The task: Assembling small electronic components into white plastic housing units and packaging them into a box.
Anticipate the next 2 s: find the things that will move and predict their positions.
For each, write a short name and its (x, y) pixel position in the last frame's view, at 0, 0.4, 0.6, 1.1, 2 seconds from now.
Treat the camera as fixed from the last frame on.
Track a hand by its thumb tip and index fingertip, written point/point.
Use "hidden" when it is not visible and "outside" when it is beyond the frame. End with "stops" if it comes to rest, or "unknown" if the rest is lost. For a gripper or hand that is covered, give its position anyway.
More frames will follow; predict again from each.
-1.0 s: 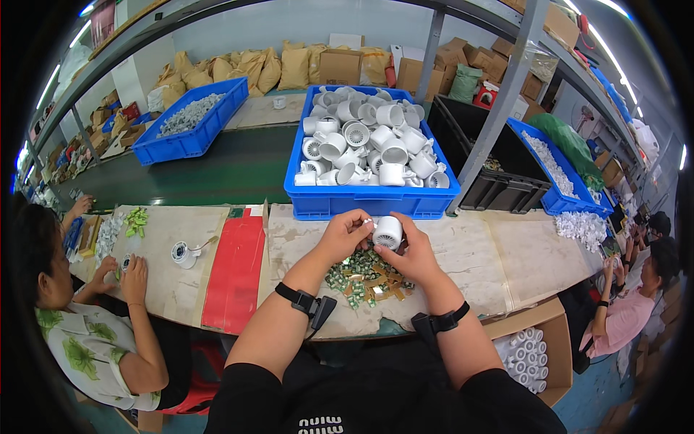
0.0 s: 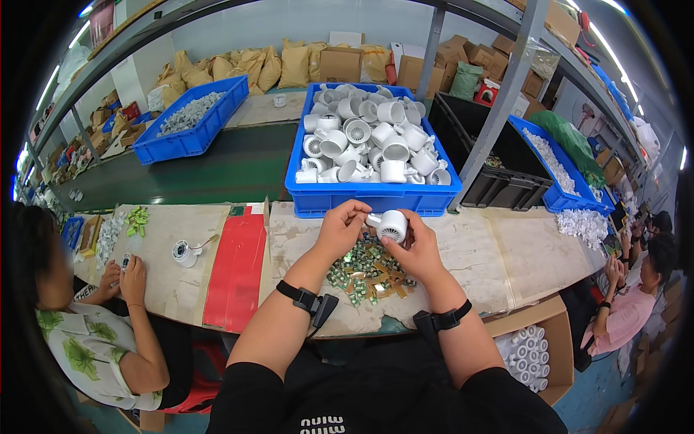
white plastic housing with stem: (391, 226) (391, 227) (391, 227) (406, 218) (421, 212)
left hand: (364, 214)/(369, 212) (364, 216)/(367, 213) (363, 218)/(367, 215) (356, 218)/(353, 190) (357, 219)/(347, 185)
right hand: (383, 240)/(397, 214) (383, 241)/(395, 216) (385, 241)/(394, 219) (396, 230)/(410, 217) (410, 224)/(424, 214)

